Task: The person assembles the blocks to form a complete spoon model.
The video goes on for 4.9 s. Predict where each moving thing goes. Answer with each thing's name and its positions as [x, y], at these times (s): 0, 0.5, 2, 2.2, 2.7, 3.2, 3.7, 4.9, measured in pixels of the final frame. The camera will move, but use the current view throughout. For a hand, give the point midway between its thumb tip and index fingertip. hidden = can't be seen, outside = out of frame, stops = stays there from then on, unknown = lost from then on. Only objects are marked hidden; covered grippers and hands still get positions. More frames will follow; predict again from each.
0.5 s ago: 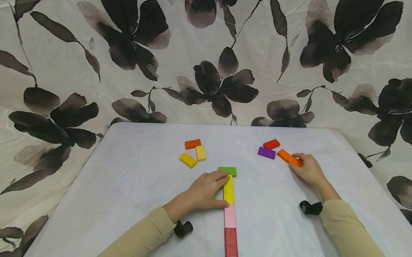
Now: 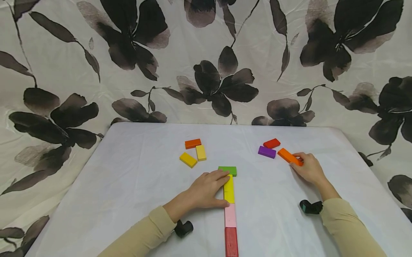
long orange block: hidden hidden [255, 153] [251, 154] [242, 156] [235, 159] [229, 160] [228, 163]

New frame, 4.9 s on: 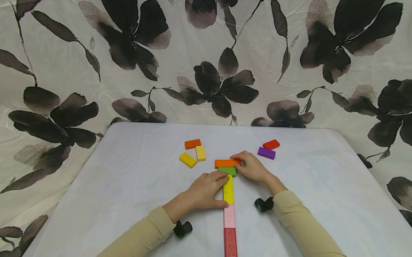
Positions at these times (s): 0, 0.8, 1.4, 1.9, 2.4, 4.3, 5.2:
purple block: [267, 153] [267, 153] [267, 153] [267, 153] [267, 153] [265, 151] [248, 150]
right hand: [223, 161] [226, 163] [225, 163] [230, 159] [246, 149] [255, 151] [240, 150]

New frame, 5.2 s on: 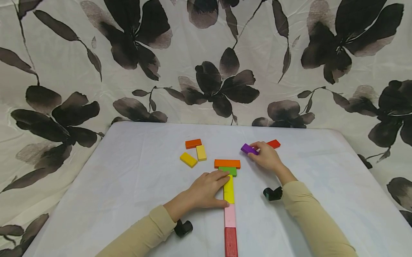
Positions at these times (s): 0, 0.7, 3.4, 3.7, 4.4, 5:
purple block: [249, 150] [241, 149] [238, 153] hidden hidden [239, 153]
right hand: [240, 150] [232, 150] [230, 150] unknown

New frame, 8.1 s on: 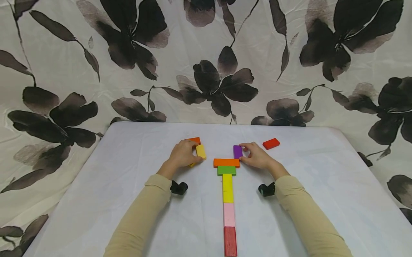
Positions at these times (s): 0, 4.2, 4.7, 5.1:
pale yellow short block: [201, 151] [214, 151] stops
left hand: [192, 152] [193, 149] [182, 153] unknown

